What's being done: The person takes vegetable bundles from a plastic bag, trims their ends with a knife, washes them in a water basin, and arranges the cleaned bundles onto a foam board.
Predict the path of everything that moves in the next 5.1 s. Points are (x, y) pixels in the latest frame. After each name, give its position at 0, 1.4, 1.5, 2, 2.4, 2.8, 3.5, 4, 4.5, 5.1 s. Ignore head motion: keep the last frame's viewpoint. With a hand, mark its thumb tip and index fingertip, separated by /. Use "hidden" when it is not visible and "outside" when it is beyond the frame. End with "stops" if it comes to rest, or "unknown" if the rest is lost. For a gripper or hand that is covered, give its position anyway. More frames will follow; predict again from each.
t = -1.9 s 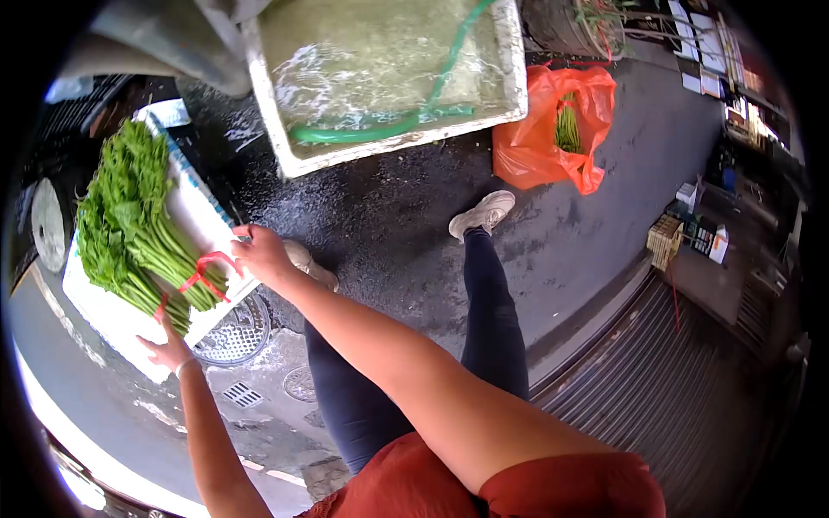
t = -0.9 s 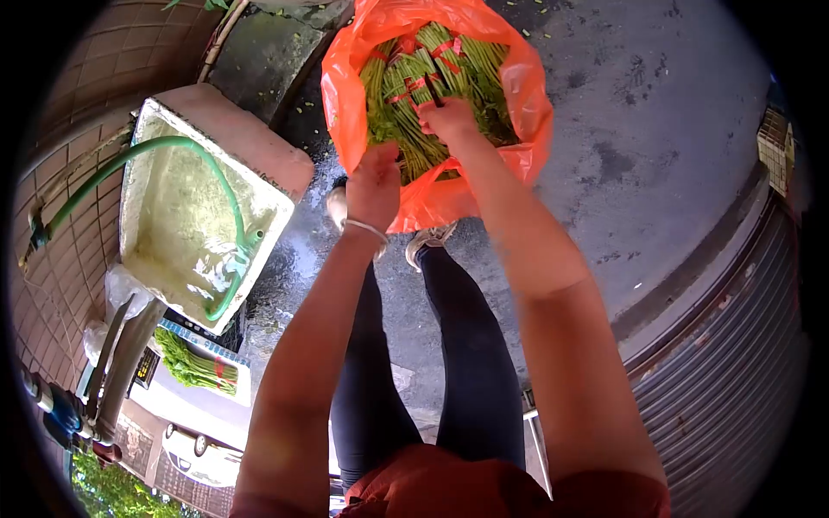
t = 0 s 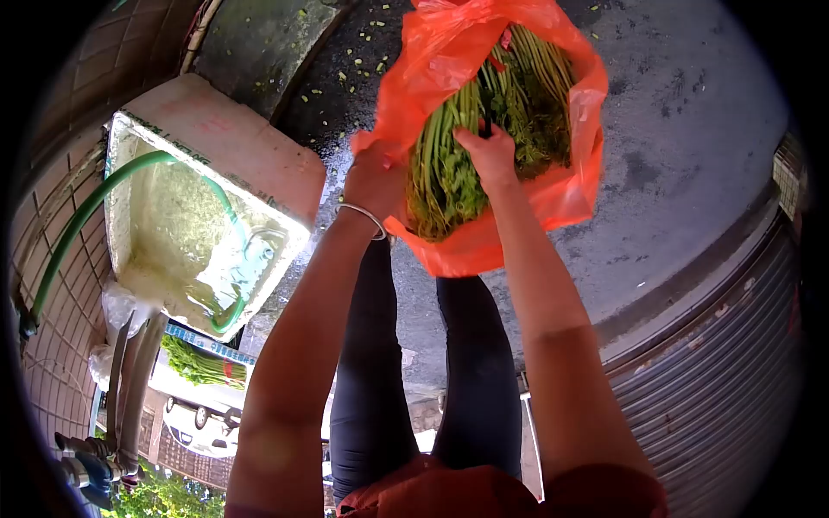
small knife with green handle: (486, 127) (674, 227) (296, 288) (162, 199) (360, 166) (182, 175) (190, 190) (266, 169) (310, 146) (295, 162)
orange plastic bag: (490, 136) (497, 111) stops
green vegetable bundle with red tie: (449, 155) outside (157, 396) (170, 333) (175, 300) (178, 282) stops
right hand: (457, 129)/(462, 128) (562, 337)/(582, 164) (246, 328)/(229, 195) (187, 215)/(167, 191) (352, 161)/(360, 155) (210, 194)/(189, 171) (223, 206)/(193, 163) (295, 203)/(272, 166) (325, 186)/(312, 144) (302, 182)/(309, 163)

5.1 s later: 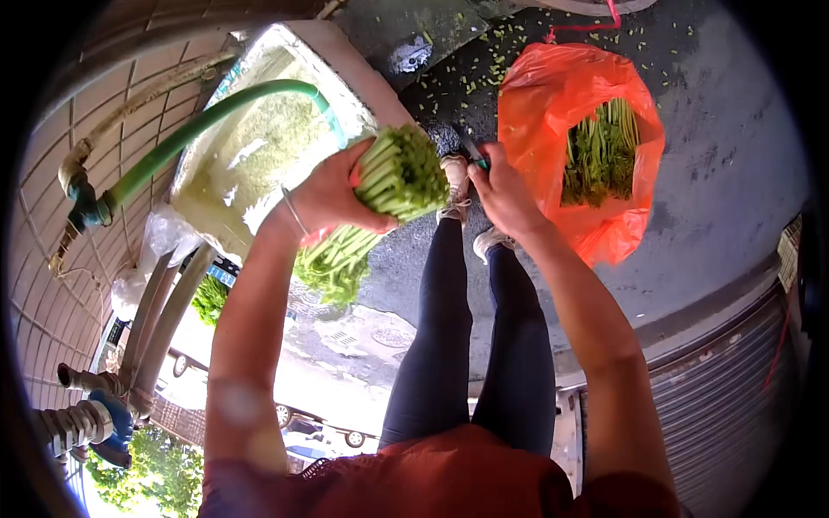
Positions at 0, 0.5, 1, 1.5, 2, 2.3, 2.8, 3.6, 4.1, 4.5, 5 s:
small knife with green handle: (471, 149) (411, 148) (461, 201) (433, 164) (496, 253) (482, 269) (517, 275) hidden hidden hidden hidden
green vegetable bundle with red tie: (367, 214) (379, 221) (390, 227) (380, 235) (381, 251) (379, 285) (289, 267) (302, 175) (310, 176) (322, 151) (308, 175)
left hand: (392, 228)/(402, 158) (389, 251)/(393, 175) (410, 254)/(414, 187) (404, 257)/(404, 188) (420, 267)/(412, 200) (434, 300)/(417, 233) (361, 302)/(370, 257) (271, 208)/(296, 191) (267, 205)/(282, 190) (289, 176)/(304, 173) (291, 194)/(315, 186)
right hand: (477, 167)/(480, 154) (418, 124)/(420, 157) (463, 173)/(456, 207) (451, 157)/(443, 180) (492, 243)/(493, 263) (494, 279)/(496, 259) (502, 291)/(513, 281) (281, 207)/(291, 178) (290, 183)/(313, 164) (302, 156)/(325, 139) (315, 215)/(324, 201)

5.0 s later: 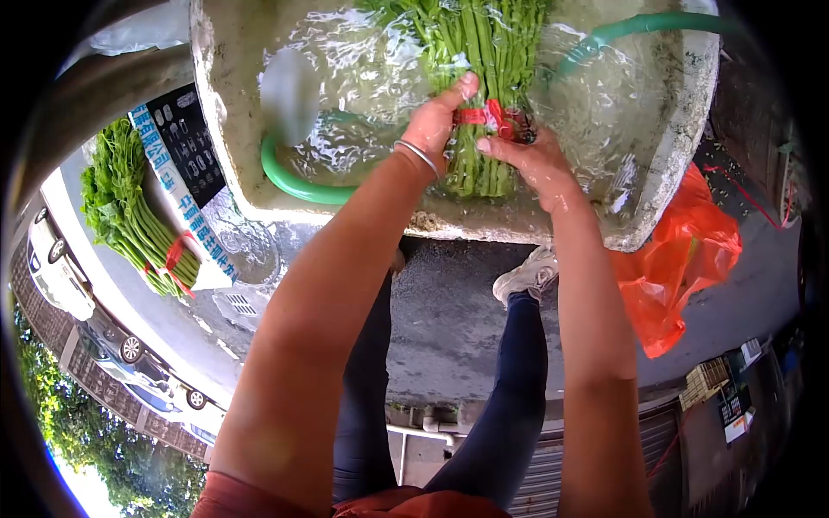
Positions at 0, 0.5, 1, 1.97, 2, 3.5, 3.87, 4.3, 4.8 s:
small knife with green handle: hidden hidden (541, 173) (138, 428) (130, 411) hidden hidden (678, 243) (655, 268)
orange plastic bag: (674, 259) (674, 259) (674, 259) (674, 259) (674, 259) (679, 282) (652, 253) (674, 269) (659, 277)
green vegetable bundle with red tie: (482, 75) (465, 54) (480, 89) (109, 302) (104, 294) (133, 216) stops
green vegetable bundle with red tie: hidden hidden hidden hidden hidden (684, 271) (672, 248) (673, 257) (654, 274)
left hand: (473, 75)/(470, 96) (454, 67)/(442, 93) (458, 79)/(436, 103) (102, 387)/(103, 356) (96, 375)/(100, 345) (687, 314)/(688, 311) (669, 236)/(676, 201) (691, 246)/(694, 223) (687, 260)/(695, 246)
right hand: (485, 140)/(493, 130) (459, 117)/(463, 113) (486, 157)/(501, 146) (134, 422)/(125, 395) (127, 408)/(120, 380) (683, 277)/(680, 275) (673, 228)/(687, 228) (669, 249)/(681, 251) (657, 283)/(666, 275)

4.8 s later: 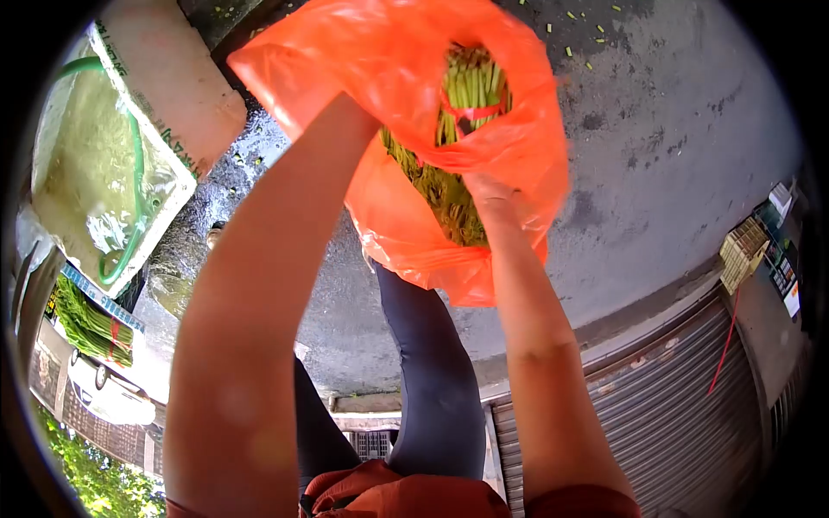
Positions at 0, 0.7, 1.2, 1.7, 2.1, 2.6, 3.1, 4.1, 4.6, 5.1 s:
small knife with green handle: (465, 127) (573, 304) (568, 475) (593, 424) hidden hidden hidden (116, 178) hidden (44, 278)
orange plastic bag: (434, 136) (446, 121) stops
green vegetable bundle with red tie: (469, 136) (544, 261) (508, 508) hidden hidden (64, 406) (52, 409) hidden (58, 390) hidden
left hand: (438, 78)/(452, 50) (492, 392)/(512, 151) outside/(607, 357) unknown
right hand: (491, 145)/(494, 125) (537, 306)/(588, 239) (507, 491)/(566, 399) (509, 474)/(550, 401) unknown

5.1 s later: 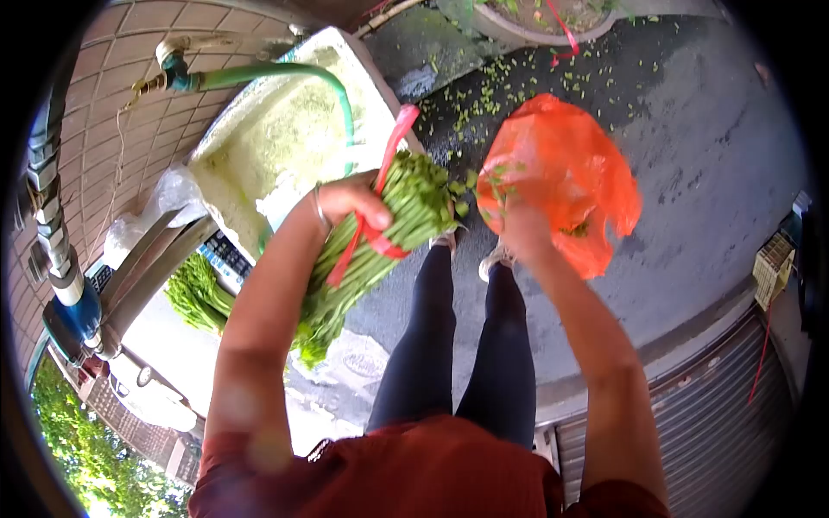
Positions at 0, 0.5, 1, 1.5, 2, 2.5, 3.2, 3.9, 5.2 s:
small knife with green handle: (462, 188) (469, 182) (460, 186) (465, 200) (456, 179) (445, 154) (575, 218) (638, 261) hidden
orange plastic bag: (561, 181) (561, 181) (561, 181) (561, 181) (561, 181) (561, 181) (561, 181) (569, 186) (580, 199)
green vegetable bundle with red tie: (367, 249) (369, 246) (364, 235) (363, 232) (360, 232) (377, 227) (352, 236) (280, 160) (280, 160)
left hand: (384, 222)/(421, 192) (412, 209)/(424, 194) (421, 224)/(431, 190) (428, 220)/(424, 191) (431, 227)/(414, 185) (411, 241)/(420, 192) (400, 226)/(396, 190) (427, 190)/(438, 174) (639, 160)/(634, 160)
right hand: (489, 215)/(496, 207) (483, 197)/(489, 193) (476, 198)/(482, 193) (482, 198)/(488, 191) (475, 205)/(484, 200) (459, 145)/(448, 176) (449, 184)/(446, 220) (627, 248)/(617, 251) (574, 167)/(587, 156)

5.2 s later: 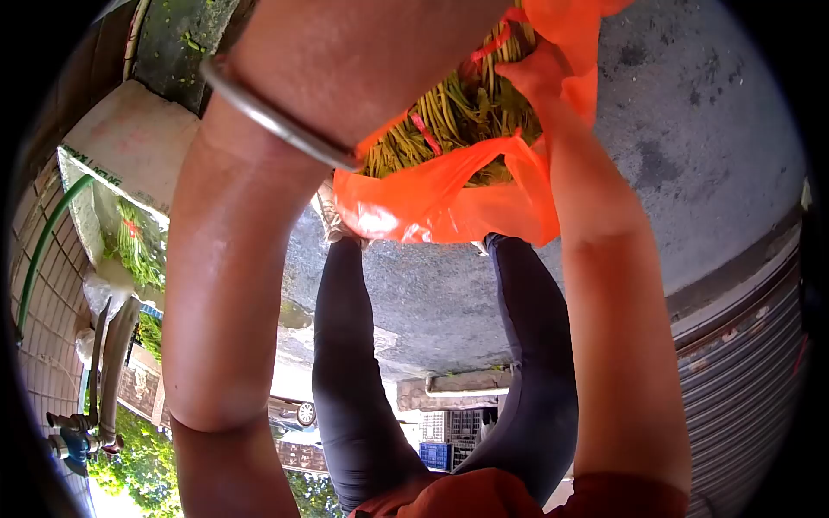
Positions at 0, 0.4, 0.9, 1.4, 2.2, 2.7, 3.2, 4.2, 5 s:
small knife with green handle: hidden hidden hidden outside hidden (150, 364) (71, 434) (92, 367) (109, 341)
orange plastic bag: (466, 149) (486, 126) (460, 66) stops
green vegetable bundle with red tie: (499, 78) (490, 155) hidden hidden (85, 451) (91, 453) (103, 450) (104, 437) (114, 409)
right hand: (502, 59)/(525, 33) (502, 209)/(533, 143) outside outside unknown

